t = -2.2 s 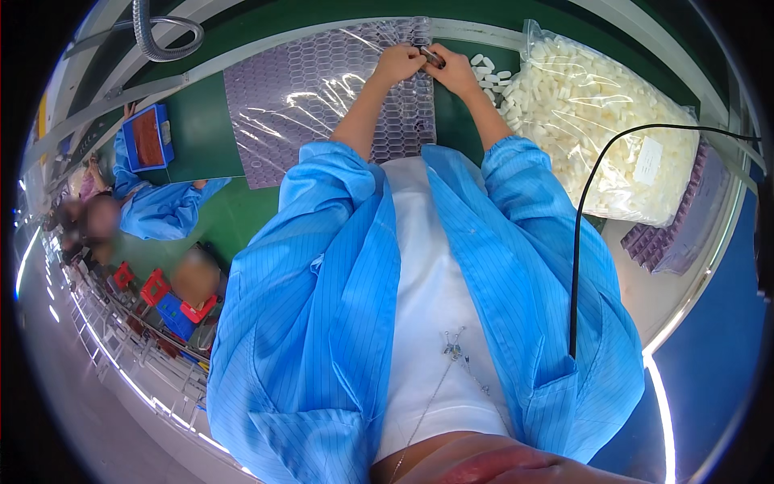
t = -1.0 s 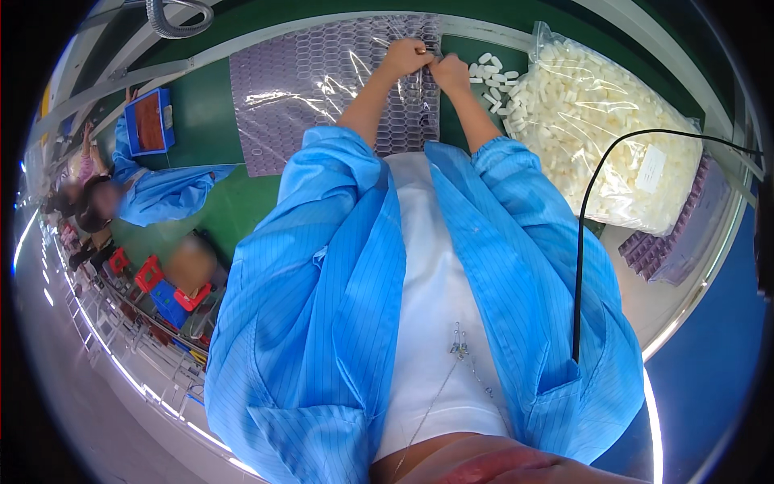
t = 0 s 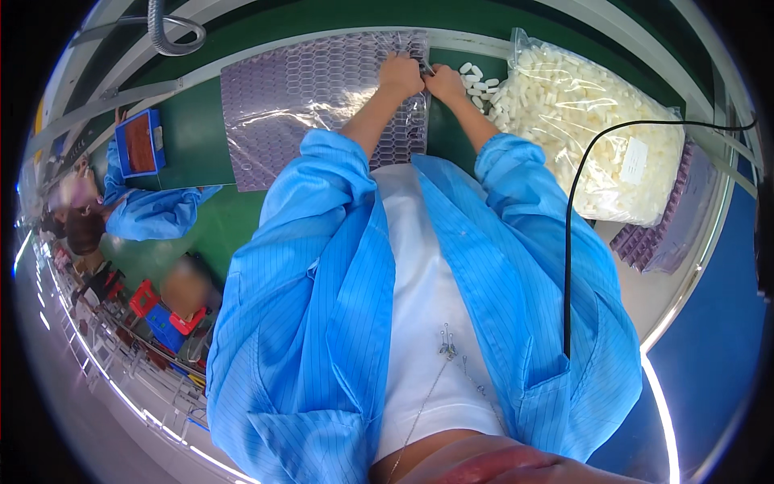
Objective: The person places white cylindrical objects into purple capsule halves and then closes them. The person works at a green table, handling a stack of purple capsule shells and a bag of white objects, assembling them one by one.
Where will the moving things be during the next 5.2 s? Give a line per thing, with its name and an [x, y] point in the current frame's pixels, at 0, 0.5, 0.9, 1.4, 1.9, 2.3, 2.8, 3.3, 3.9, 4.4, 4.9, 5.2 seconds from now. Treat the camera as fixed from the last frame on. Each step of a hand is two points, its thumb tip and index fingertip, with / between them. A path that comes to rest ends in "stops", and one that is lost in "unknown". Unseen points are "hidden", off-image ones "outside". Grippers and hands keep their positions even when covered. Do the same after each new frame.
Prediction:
small metal cutter: [428, 69] [414, 75] [413, 77] [419, 77] [408, 79] [409, 81] [405, 86] [424, 81] [404, 73] [414, 58] [393, 64] [396, 55]
left hand: [418, 81]/[411, 72] [413, 80]/[376, 58] [409, 82]/[367, 62] [409, 85]/[395, 81] [406, 81]/[401, 87] [406, 84]/[402, 91] [398, 86]/[403, 96] [401, 77]/[409, 65] [403, 84]/[389, 84] [394, 88]/[391, 96] [392, 92]/[401, 82] [394, 99]/[397, 92]
right hand: [422, 77]/[430, 75] [413, 79]/[414, 86] [417, 81]/[420, 85] [426, 86]/[432, 94] [422, 86]/[425, 85] [423, 80]/[422, 78] [416, 90]/[420, 88] [426, 87]/[433, 89] [410, 77]/[411, 68] [410, 62]/[414, 61] [398, 69]/[396, 58] [394, 51]/[402, 52]

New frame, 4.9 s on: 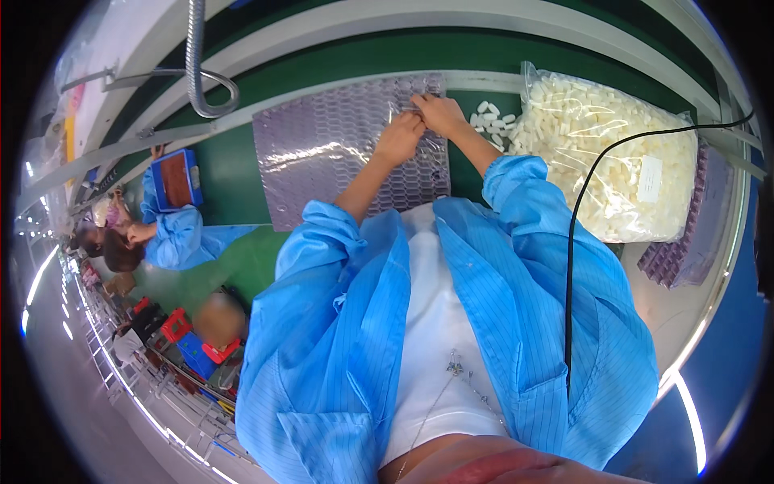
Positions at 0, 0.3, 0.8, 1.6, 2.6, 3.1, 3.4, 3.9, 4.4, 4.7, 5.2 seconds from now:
small metal cutter: [415, 109] [417, 99] [424, 96] [405, 77] [389, 80] [382, 82] [378, 88] [345, 86] [354, 99] [461, 130] [446, 155]
clear plastic wrap: [351, 149] [352, 149] [353, 147] [350, 148] [351, 149] [343, 150] [345, 152] [336, 155] [347, 150] [361, 149] [361, 148]
left hand: [416, 136]/[423, 127] [418, 143]/[421, 136] [412, 128]/[405, 125] [416, 151]/[409, 151] [405, 129]/[393, 126] [400, 153]/[393, 160] [363, 144]/[360, 140] [363, 152]/[363, 147] [379, 151]/[371, 146] [435, 152]/[428, 147] [432, 132]/[430, 133]
right hand: [420, 114]/[418, 102] [415, 96]/[422, 96] [422, 101]/[423, 92] [397, 84]/[410, 83] [387, 108]/[380, 96] [378, 83]/[390, 80] [375, 90]/[375, 83] [345, 96]/[347, 91] [361, 100]/[363, 94] [462, 129]/[464, 126] [449, 149]/[453, 154]

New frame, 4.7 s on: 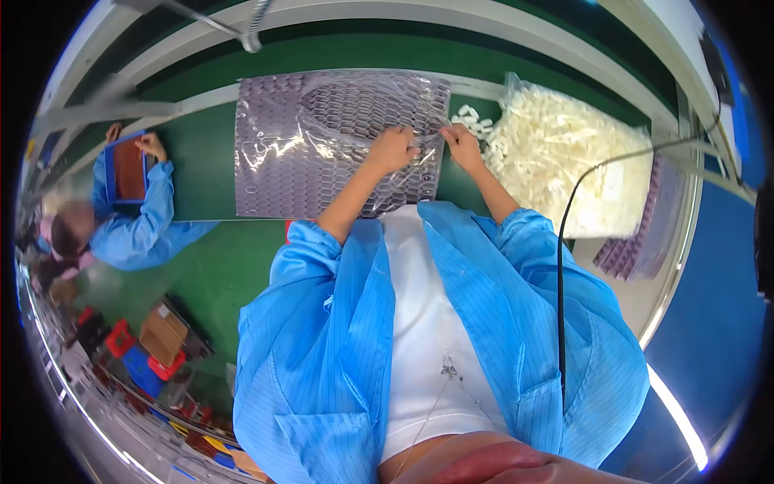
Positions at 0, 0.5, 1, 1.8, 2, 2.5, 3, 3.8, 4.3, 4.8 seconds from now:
small metal cutter: [440, 131] [424, 153] [418, 147] [409, 137] [412, 136] [381, 147] [386, 143] [342, 184] [377, 181] [439, 138]
clear plastic wrap: [339, 142] [340, 140] [340, 142] [339, 147] [332, 153] [329, 154] [318, 166] [308, 164] [319, 171] [317, 164]
left hand: [415, 149]/[407, 144] [413, 130]/[410, 131] [408, 135]/[406, 136] [385, 170]/[386, 178] [362, 179]/[362, 181] [383, 166]/[379, 163] [322, 213]/[323, 213] [323, 197]/[327, 174] [374, 182]/[376, 178] [345, 218]/[350, 219]
right hand: [443, 130]/[443, 127] [428, 148]/[430, 153] [427, 153]/[426, 153] [412, 139]/[414, 143] [414, 134]/[421, 141] [384, 149]/[390, 149] [387, 136]/[393, 143] [352, 192]/[348, 185] [380, 186]/[382, 178] [442, 144]/[448, 144]

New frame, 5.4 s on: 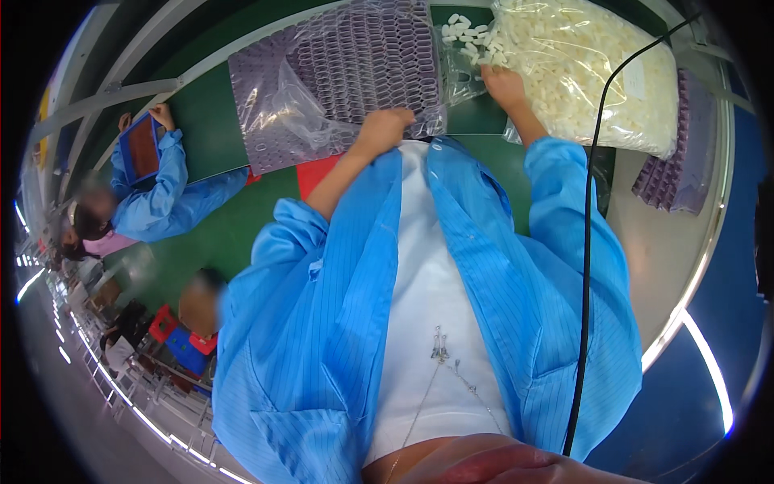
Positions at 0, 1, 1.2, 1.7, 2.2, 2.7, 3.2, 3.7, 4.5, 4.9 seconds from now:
small metal cutter: [480, 75] [428, 108] [431, 100] [425, 103] [404, 124] [382, 146] [361, 170] hidden hidden hidden
clear plastic wrap: [312, 103] [310, 101] [306, 100] [303, 116] [303, 111] [289, 105] [264, 119] [255, 116] [253, 74] [248, 67]
left hand: [413, 122]/[410, 120] [421, 127]/[417, 126] [413, 136]/[411, 134] [392, 153]/[393, 150] [306, 98]/[271, 102] [281, 96]/[274, 100] [233, 49]/[226, 45] [232, 58]/[230, 43] [277, 117]/[267, 120] [240, 95]/[241, 110]
right hand: [485, 74]/[485, 72] [429, 105]/[431, 105] [433, 96]/[436, 99] [427, 98]/[435, 105] [353, 140]/[364, 123] [331, 140]/[334, 137] [360, 168]/[366, 166] [324, 152]/[336, 137] [270, 153]/[280, 145] [272, 160]/[279, 149]

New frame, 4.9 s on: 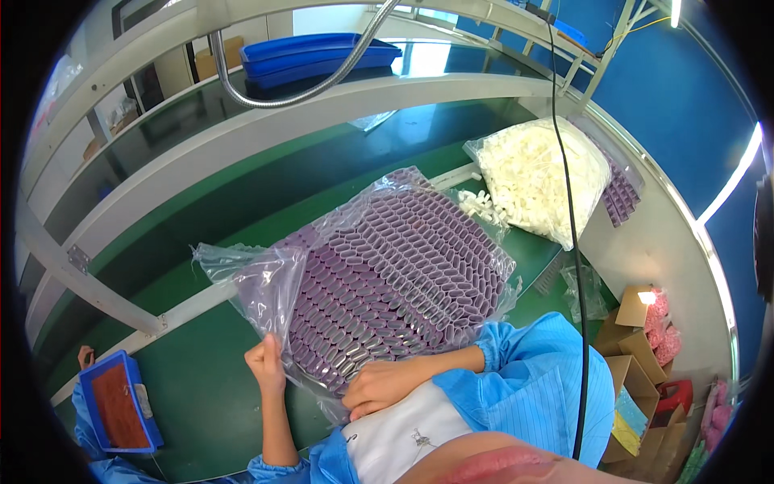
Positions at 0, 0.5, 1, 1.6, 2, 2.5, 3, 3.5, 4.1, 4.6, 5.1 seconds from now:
clear plastic wrap: [276, 290] [270, 295] [266, 302] [276, 290] [291, 302] [257, 369] [248, 371] [226, 366] [234, 378] [249, 363] [223, 359]
stack of purple shells: [387, 281] [387, 281] [387, 281] [387, 281] [387, 281] [387, 281] [387, 281] [387, 281] [387, 281] [387, 281] [376, 321]
left hand: [267, 338]/[269, 364] [317, 351]/[309, 368] [293, 350]/[262, 344] [257, 295]/[231, 285] [283, 238]/[272, 248] [158, 343]/[159, 359] [223, 298]/[200, 284] [242, 260]/[241, 259] [253, 281]/[245, 272] [349, 417]/[343, 424] [327, 422]/[326, 417]
right hand: [360, 415]/[362, 399] outside unknown

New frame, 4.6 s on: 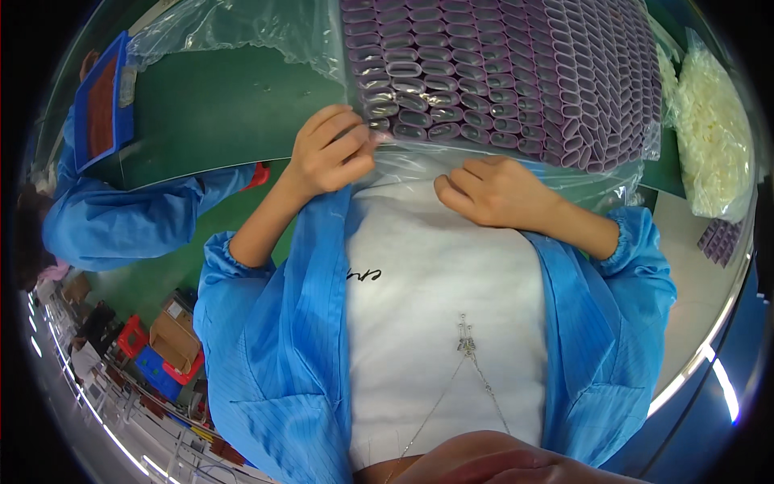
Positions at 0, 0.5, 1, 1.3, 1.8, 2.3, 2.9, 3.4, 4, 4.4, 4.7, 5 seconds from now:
clear plastic wrap: [290, 36] [264, 23] [254, 1] [211, 45] outside outside stops
stack of purple shells: [496, 73] [497, 69] [494, 59] [480, 63] [480, 43] stops
purple capsule shell: hidden hidden hidden hidden hidden hidden [653, 60] [647, 42] [641, 55] stops
white cylindrical insert: hidden hidden hidden hidden hidden hidden [656, 77] [668, 59] [657, 59] [652, 57] stops
left hand: [377, 143]/[363, 149] [343, 135]/[346, 126] [326, 70]/[318, 46] [336, 59]/[324, 40] [570, 22]/[585, 5] [646, 82]/[646, 68] [650, 62]/[645, 52] [649, 53]/[652, 43] [641, 62]/[646, 50] [643, 62]/[648, 50] stops
right hand: [462, 194]/[455, 185] [532, 182]/[536, 177] [638, 158]/[623, 166] [658, 160]/[662, 158] [646, 136]/[646, 135] [688, 99]/[691, 98] [653, 81]/[658, 77] [669, 63]/[669, 55] [660, 70]/[663, 63] [655, 72]/[663, 66] stops

